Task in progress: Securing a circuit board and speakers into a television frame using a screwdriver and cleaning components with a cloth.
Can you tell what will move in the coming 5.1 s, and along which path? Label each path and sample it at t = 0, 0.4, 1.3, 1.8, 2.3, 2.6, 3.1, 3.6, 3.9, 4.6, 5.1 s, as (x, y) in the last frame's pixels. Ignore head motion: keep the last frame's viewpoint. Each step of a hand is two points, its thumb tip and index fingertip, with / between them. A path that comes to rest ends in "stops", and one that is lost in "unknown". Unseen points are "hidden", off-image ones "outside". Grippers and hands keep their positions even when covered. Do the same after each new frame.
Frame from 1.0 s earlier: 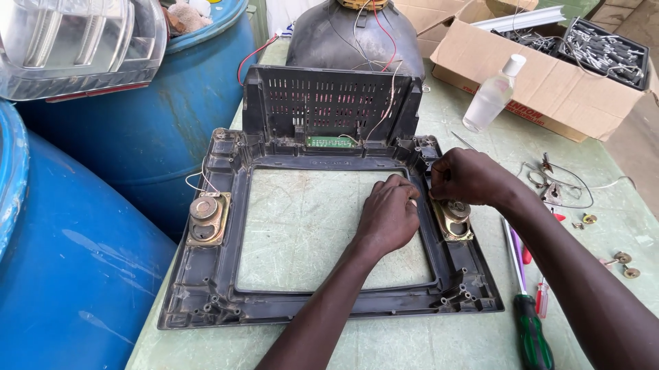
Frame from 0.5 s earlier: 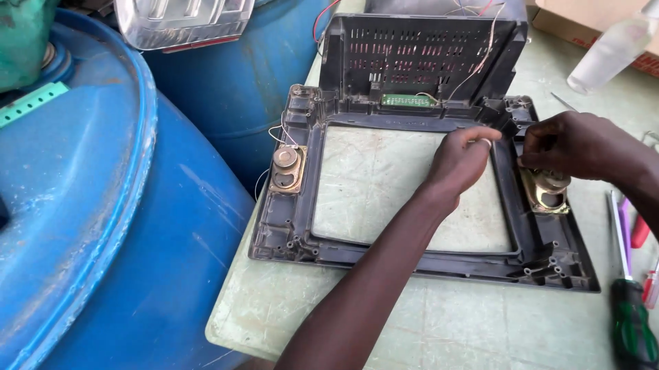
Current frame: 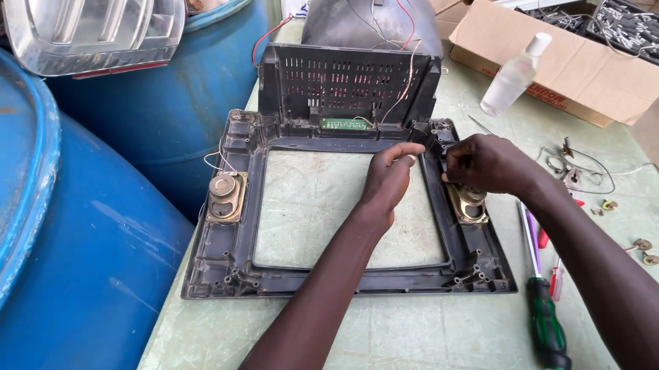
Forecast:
left hand: (408, 162)/(426, 149) (413, 160)/(425, 149) (417, 161)/(426, 149) (418, 162)/(427, 152) (419, 161)/(425, 148) (419, 161)/(425, 149) (421, 161)/(426, 148) (426, 164)/(432, 152) (427, 165)/(433, 153) (431, 166)/(435, 152) (456, 210)/(465, 206)
right hand: (446, 178)/(463, 180) (452, 167)/(459, 174) (448, 179)/(456, 180) (457, 176)/(454, 178) (448, 179)/(459, 178) (447, 181)/(460, 180) (448, 181)/(460, 182) (458, 175)/(458, 177) (448, 182)/(458, 180) (483, 179)/(471, 177) (536, 200)/(517, 176)

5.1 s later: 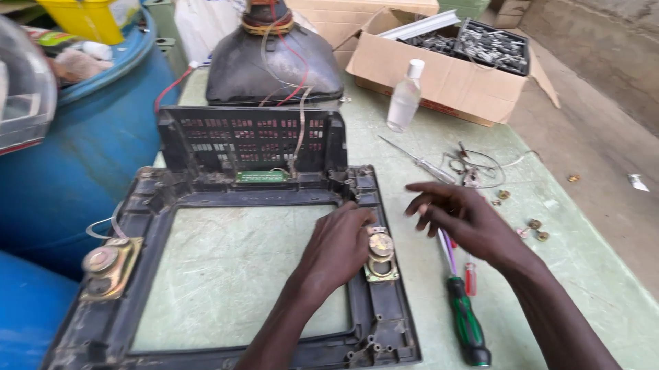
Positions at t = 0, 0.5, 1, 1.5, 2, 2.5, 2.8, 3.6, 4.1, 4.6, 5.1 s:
small metal screw: (495, 203) (495, 203) (496, 202) (453, 193) (386, 226) stops
right hand: (427, 209)/(410, 189) (518, 199)/(510, 196) (500, 203)/(496, 205) (458, 195)/(452, 198) (390, 225)/(396, 229) (387, 227)/(391, 229) (389, 224)/(390, 228) (389, 229)/(386, 228) stops

